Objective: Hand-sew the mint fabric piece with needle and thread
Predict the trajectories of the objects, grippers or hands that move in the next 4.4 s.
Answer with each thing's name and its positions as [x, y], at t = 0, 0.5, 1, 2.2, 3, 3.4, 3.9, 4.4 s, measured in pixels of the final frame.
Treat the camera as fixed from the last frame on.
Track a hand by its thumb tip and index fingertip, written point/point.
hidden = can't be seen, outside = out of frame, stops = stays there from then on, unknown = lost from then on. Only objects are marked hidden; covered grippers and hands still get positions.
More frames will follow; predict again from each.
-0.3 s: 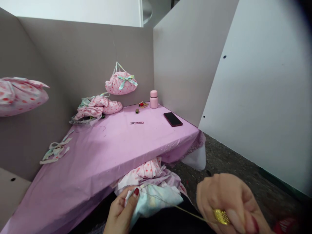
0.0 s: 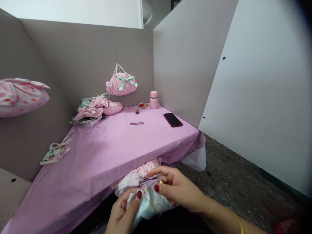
mint fabric piece: [150, 203] [149, 203] [147, 206] [146, 207] [147, 209] stops
needle with thread: [153, 189] [153, 187] [147, 194] [147, 193] [148, 195] [149, 196] [147, 193] [148, 194]
left hand: [143, 193]/[147, 191] [142, 192]/[145, 190] [142, 192]/[146, 191] [143, 193]/[146, 192] [145, 194]/[150, 197] [146, 195]/[151, 201] [147, 196]/[150, 199] [146, 194]/[148, 202]
right hand: [154, 191]/[150, 184] [155, 181]/[154, 188] [151, 192]/[142, 198] [151, 191]/[143, 194] [148, 196]/[147, 202] [149, 198]/[149, 202] [149, 193]/[144, 193] [154, 194]/[150, 203]

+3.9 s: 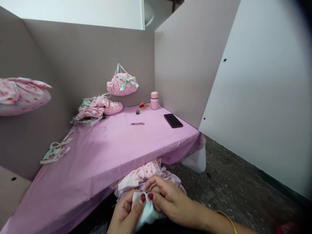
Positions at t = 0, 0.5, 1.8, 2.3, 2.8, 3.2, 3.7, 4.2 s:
mint fabric piece: [147, 211] [149, 211] [153, 201] [153, 203] [151, 200] [142, 206] [146, 201] [149, 202]
needle with thread: [147, 194] [149, 194] [182, 206] [180, 211] [175, 218] [141, 193] [152, 186] [187, 198]
left hand: [147, 197]/[150, 200] [146, 194]/[148, 203] [138, 189]/[140, 190] [140, 188]/[141, 192] [137, 188]/[137, 198] [138, 190]/[139, 197] [134, 188]/[137, 189] [136, 188]/[137, 187]
right hand: [149, 194]/[144, 194] [155, 195]/[150, 204] [219, 210]/[214, 225] [223, 225]/outside [206, 233]/outside [141, 197]/[141, 197] [154, 184]/[156, 188] [232, 197]/[233, 208]

